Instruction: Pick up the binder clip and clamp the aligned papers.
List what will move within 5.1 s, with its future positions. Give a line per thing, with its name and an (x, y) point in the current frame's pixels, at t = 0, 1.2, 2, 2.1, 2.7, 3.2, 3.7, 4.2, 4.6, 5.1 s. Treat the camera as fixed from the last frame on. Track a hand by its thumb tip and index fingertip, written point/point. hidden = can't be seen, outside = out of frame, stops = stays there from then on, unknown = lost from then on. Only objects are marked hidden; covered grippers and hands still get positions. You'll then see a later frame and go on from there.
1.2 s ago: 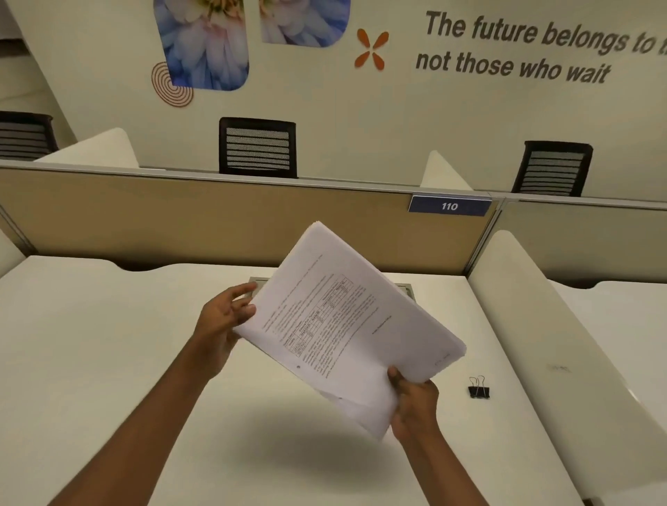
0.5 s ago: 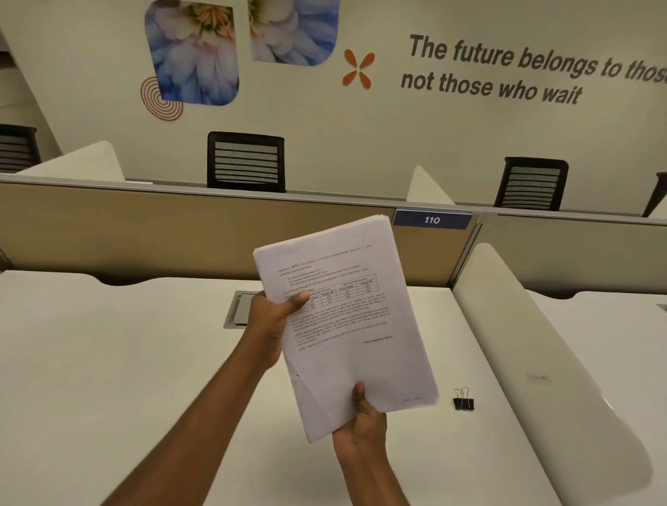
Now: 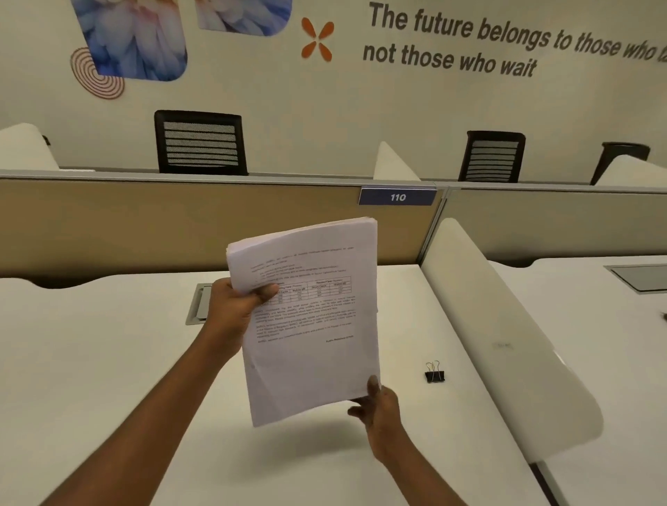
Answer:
stack of printed papers: (310, 321) (301, 351) (269, 363) (268, 363) (259, 366) (253, 379) (250, 394) (246, 395) (250, 386) (241, 389)
black binder clip: (435, 376) (415, 358) (332, 227) (306, 228) (191, 280) (195, 305) (188, 315) (186, 308) (167, 303) (166, 303)
left hand: (279, 288)/(275, 272) (269, 318)/(270, 300) (236, 329)/(239, 309) (236, 328)/(238, 308) (238, 325)/(236, 307) (237, 331)/(244, 316) (234, 330)/(238, 323) (228, 342)/(233, 317) (230, 336)/(225, 327) (225, 339)/(219, 329)
right hand: (363, 368)/(352, 377) (418, 362)/(416, 365) (347, 238)/(347, 211) (328, 236)/(323, 208) (233, 267)/(224, 256) (244, 271)/(225, 277) (234, 283)/(221, 283) (226, 283)/(226, 275) (208, 295)/(220, 287) (208, 288)/(223, 285)

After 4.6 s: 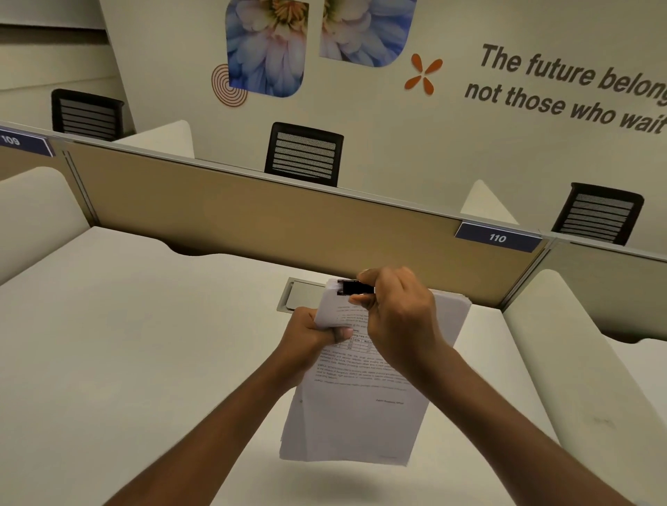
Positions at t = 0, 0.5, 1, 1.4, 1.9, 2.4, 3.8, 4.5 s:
stack of printed papers: (363, 378) (357, 377) (349, 378) (350, 380) (369, 376) (401, 373) (497, 423) (498, 435)
black binder clip: (353, 288) (357, 287) (349, 298) (350, 300) (354, 291) (367, 281) (454, 343) (459, 358)
left hand: (350, 330)/(350, 320) (347, 331)/(349, 321) (346, 330)/(349, 322) (344, 335)/(348, 321) (354, 331)/(359, 315) (375, 330)/(382, 311) (447, 382)/(446, 383) (446, 391)/(431, 380)
right hand: (355, 289)/(368, 286) (360, 284)/(372, 284) (362, 286)/(358, 279) (362, 292)/(358, 281) (366, 322)/(411, 241) (446, 363)/(449, 337) (518, 414)/(517, 407) (522, 421)/(538, 415)

